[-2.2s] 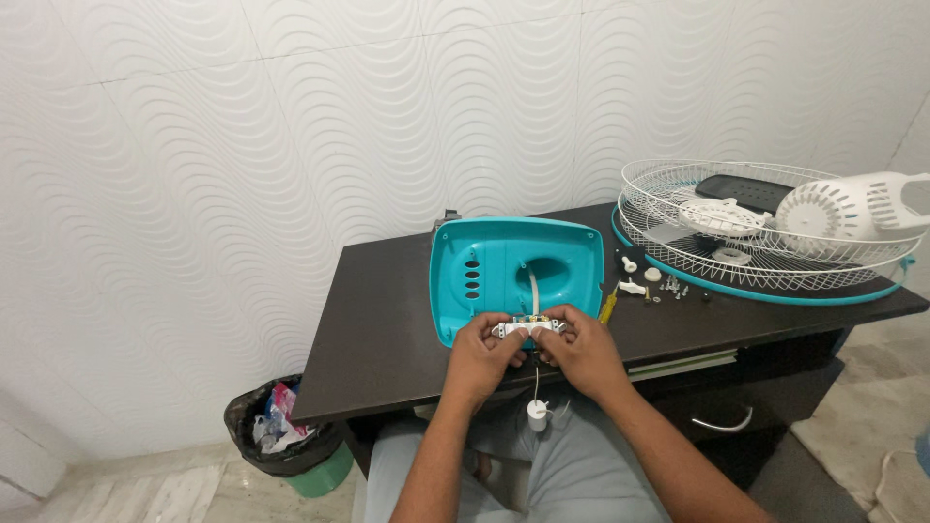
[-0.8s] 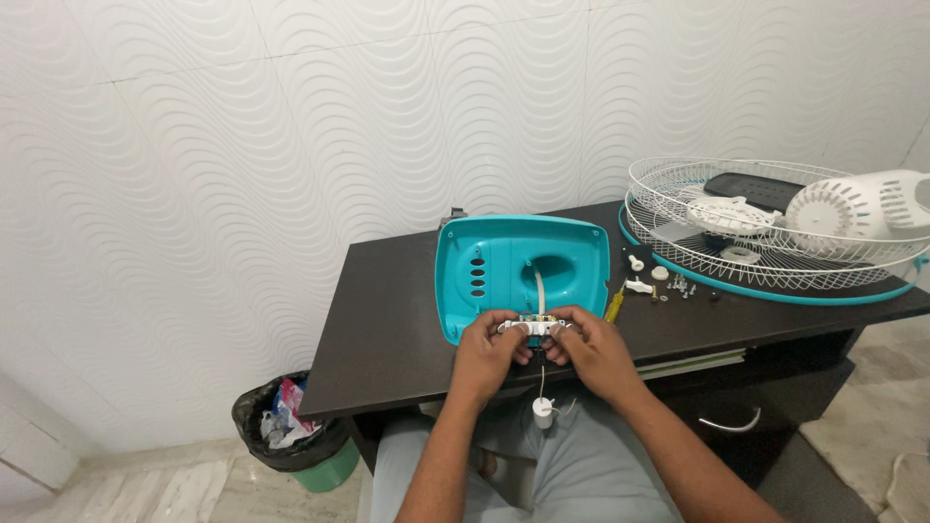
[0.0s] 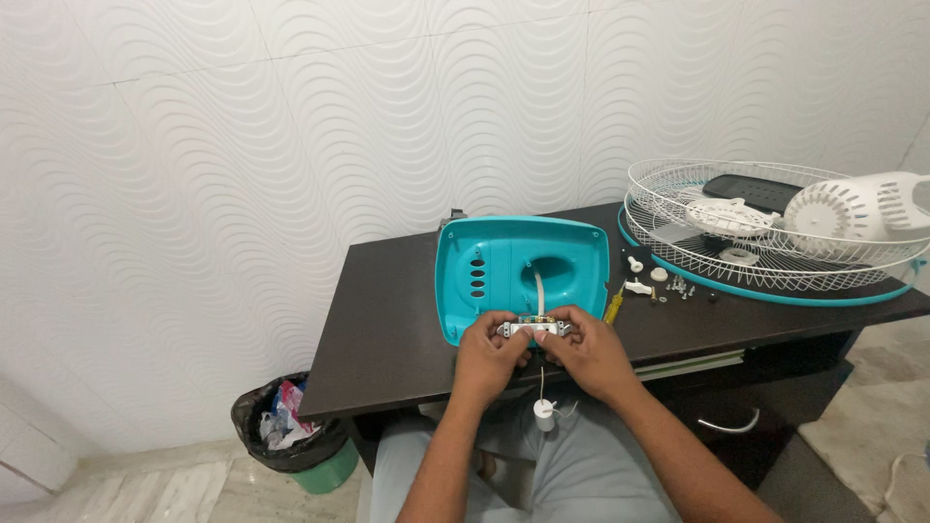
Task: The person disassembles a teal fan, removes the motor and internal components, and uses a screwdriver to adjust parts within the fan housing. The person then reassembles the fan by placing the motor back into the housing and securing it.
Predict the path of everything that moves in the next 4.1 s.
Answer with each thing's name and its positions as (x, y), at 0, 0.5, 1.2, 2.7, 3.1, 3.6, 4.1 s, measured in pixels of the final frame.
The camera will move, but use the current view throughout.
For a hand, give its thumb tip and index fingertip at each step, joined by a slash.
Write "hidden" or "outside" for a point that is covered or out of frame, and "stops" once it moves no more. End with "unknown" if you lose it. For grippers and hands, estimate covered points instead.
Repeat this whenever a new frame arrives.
black switch block with white buttons: (533, 331) (533, 332) (535, 332) (547, 338) (551, 348) (540, 333) (488, 303)
left hand: (527, 329)/(517, 321) (514, 326)/(518, 321) (521, 322)/(522, 322) (510, 321)/(512, 329) (432, 270)/(415, 258) (452, 284)/(466, 290) (463, 291)/(472, 294)
right hand: (541, 336)/(543, 322) (553, 329)/(543, 325) (553, 328)/(542, 325) (557, 343)/(554, 332) (560, 344)/(560, 340) (553, 339)/(548, 325) (496, 303)/(506, 296)

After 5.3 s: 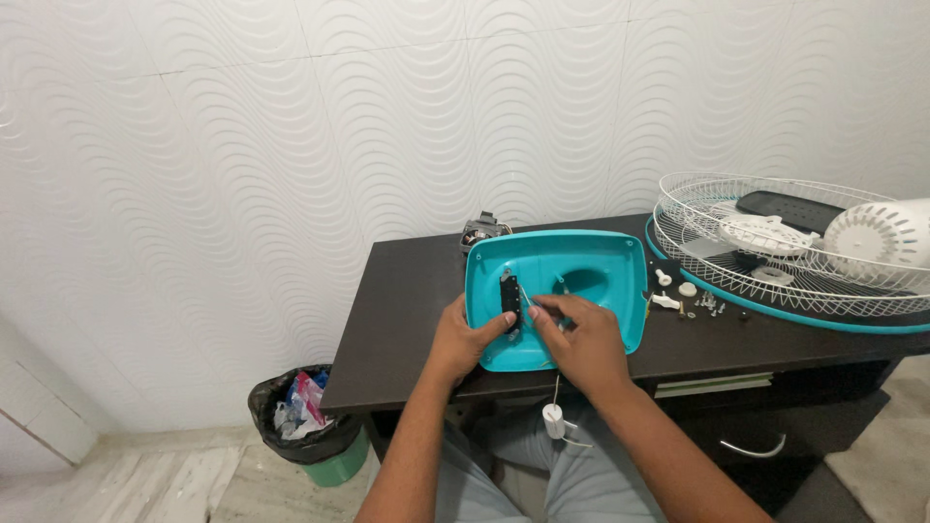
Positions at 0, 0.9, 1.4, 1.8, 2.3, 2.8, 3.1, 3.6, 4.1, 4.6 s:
small metal screw: hidden hidden hidden hidden hidden hidden hidden hidden (713, 325) (555, 340)
right hand: (533, 314)/(537, 298) (688, 331)/(694, 316) (677, 337)/(684, 326) (680, 334)/(684, 334) (701, 358)/(705, 344) (735, 318)/(740, 311) (727, 320)/(729, 309) (732, 312)/(738, 312) (713, 330)/(717, 326) (562, 355)/(559, 340)

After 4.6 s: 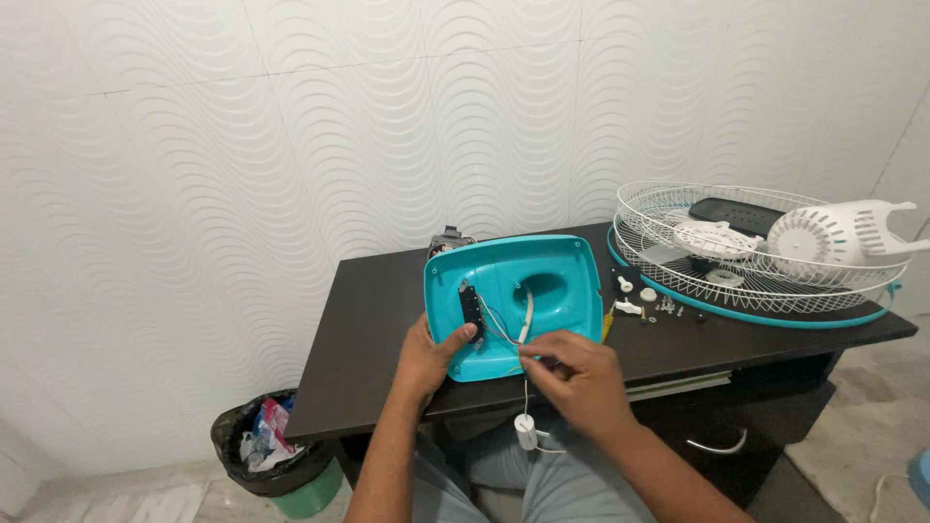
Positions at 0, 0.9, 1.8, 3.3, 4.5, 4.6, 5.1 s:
small metal screw: (520, 349) (471, 289) (473, 288) hidden (474, 287) stops
right hand: (528, 363)/(524, 349) (480, 300)/(481, 289) (480, 289)/(480, 281) (471, 294)/(472, 283) (553, 283)/(559, 283) (606, 284)/(602, 286) (601, 339)/(608, 334)

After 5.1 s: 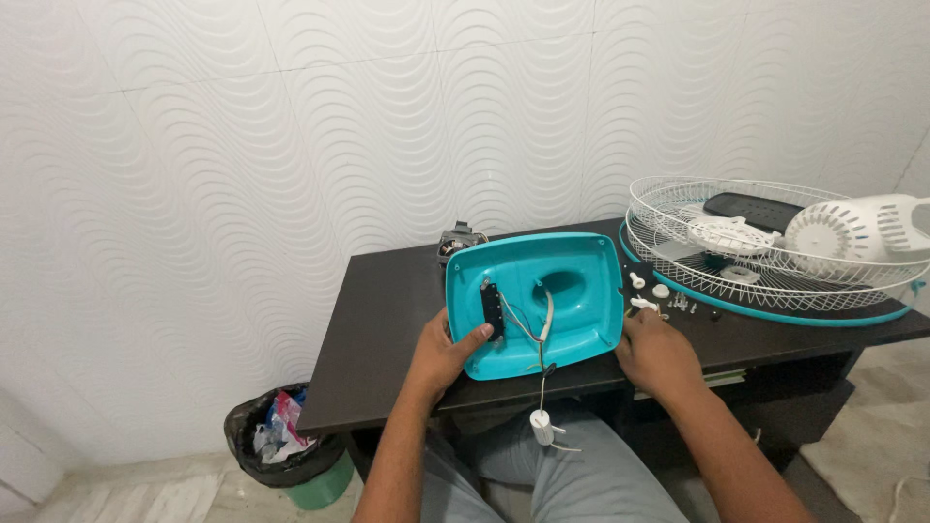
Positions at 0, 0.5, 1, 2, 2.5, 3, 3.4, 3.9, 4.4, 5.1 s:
teal fan base housing: (535, 305) (532, 306) (530, 307) (545, 305) (547, 303) (548, 295) (540, 291) (535, 291) (536, 285) (532, 281)
black switch block with white buttons: (493, 311) (491, 312) (490, 311) (503, 320) (510, 331) (518, 328) (535, 331) (536, 333) (534, 326) (537, 324)
yellow screwdriver: hidden (627, 324) (644, 318) (538, 305) (541, 326) (541, 328) (536, 351) (551, 357) (554, 346) (546, 364)
small metal screw: (487, 282) (484, 283) (484, 282) (495, 286) (494, 298) (495, 307) (502, 334) stops
left hand: (490, 328)/(481, 313) (489, 330)/(480, 315) (488, 329)/(478, 317) (509, 305)/(479, 234) (504, 311)/(467, 264) (508, 313)/(460, 286) (514, 336)/(475, 308) (514, 339)/(499, 320) (499, 306)/(505, 305) (497, 315)/(497, 308)
right hand: (617, 336)/(623, 331) (620, 346)/(621, 336) (645, 327)/(656, 309) (527, 314)/(529, 292) (528, 331)/(536, 313) (531, 332)/(539, 314) (522, 351)/(522, 328) (544, 356)/(545, 335) (550, 349)/(545, 331) (537, 369)/(539, 349)

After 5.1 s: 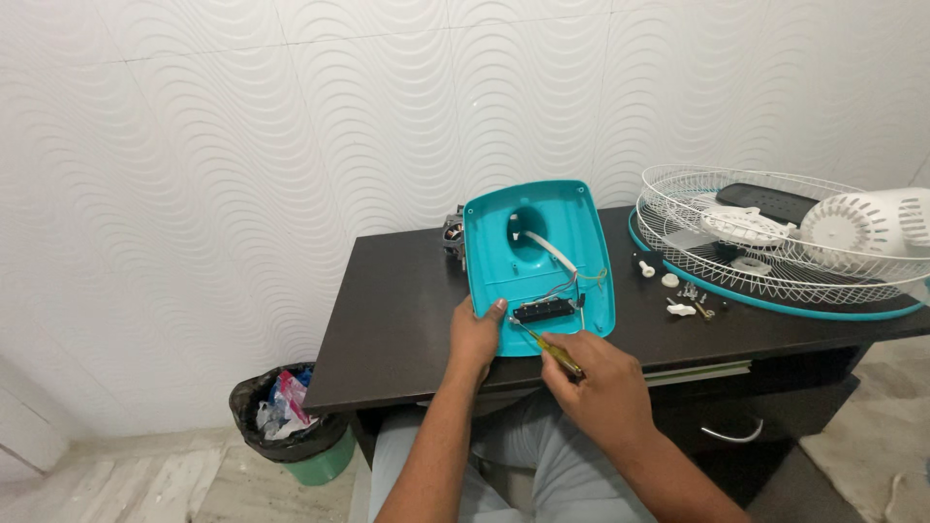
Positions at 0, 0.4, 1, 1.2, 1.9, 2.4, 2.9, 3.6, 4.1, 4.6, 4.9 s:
teal fan base housing: (539, 267) (539, 268) (540, 268) (541, 269) (542, 267) (541, 269) (541, 269) (547, 272) (522, 256) (524, 254) (546, 256)
yellow screwdriver: (554, 352) (548, 351) (547, 350) (546, 349) (543, 337) (535, 337) (536, 338) (540, 339) (533, 334) (514, 329) (521, 325)
small metal screw: (513, 320) (513, 321) (514, 319) (515, 321) (515, 320) (512, 319) (515, 320) (518, 322) (506, 317) (496, 311) hidden
left hand: (502, 301)/(502, 294) (502, 301)/(501, 294) (503, 303)/(502, 296) (503, 302)/(502, 295) (504, 301)/(502, 294) (502, 302)/(501, 298) (504, 301)/(501, 298) (507, 303)/(501, 297) (489, 298)/(484, 298) (482, 289)/(477, 284) (497, 291)/(495, 288)
right hand: (544, 356)/(547, 336) (537, 354)/(542, 334) (536, 355)/(540, 333) (534, 349)/(546, 343) (532, 339)/(554, 343) (525, 345)/(548, 343) (532, 349)/(548, 340) (535, 345)/(557, 348) (538, 349)/(540, 332) (504, 340)/(527, 336) (511, 340)/(525, 312)

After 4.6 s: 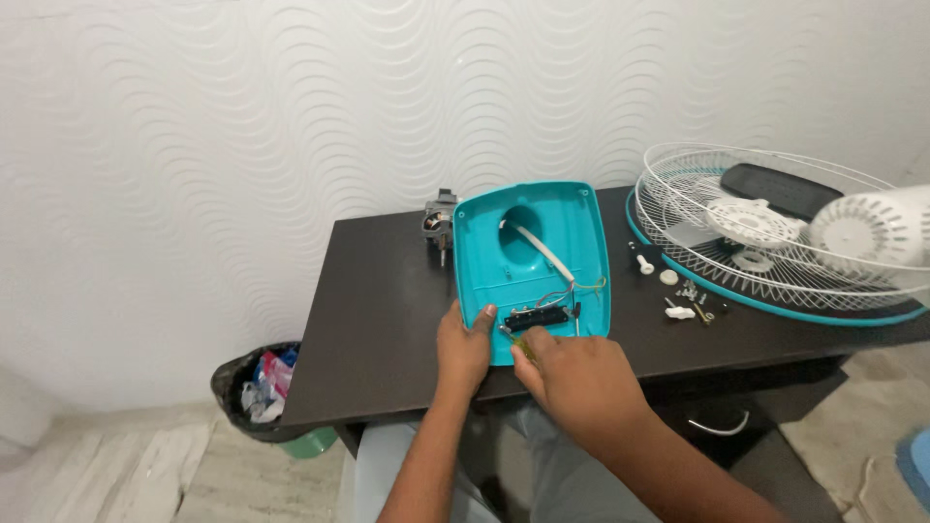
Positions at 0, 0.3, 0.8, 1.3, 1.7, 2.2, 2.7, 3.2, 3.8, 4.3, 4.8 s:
teal fan base housing: (532, 272) (554, 275) (561, 269) (543, 289) stops
black switch block with white buttons: (536, 317) (556, 323) (566, 312) (549, 331) stops
yellow screwdriver: (523, 346) (530, 342) (562, 338) (544, 353) (529, 347) (527, 349) (530, 348) (535, 349) (540, 349) hidden hidden
left hand: (490, 305)/(485, 300) (505, 307)/(502, 304) (522, 306)/(515, 305) (507, 325)/(500, 322) stops
right hand: (514, 356)/(536, 353) (521, 356)/(535, 329) (549, 340)/(572, 343) (545, 373)/(556, 352) (529, 356)/(545, 355) (536, 364)/(543, 350) (526, 352)/(546, 351) (527, 346)/(545, 354) (531, 352)/(551, 359) (529, 348)/(548, 354) (531, 351)/(545, 343)

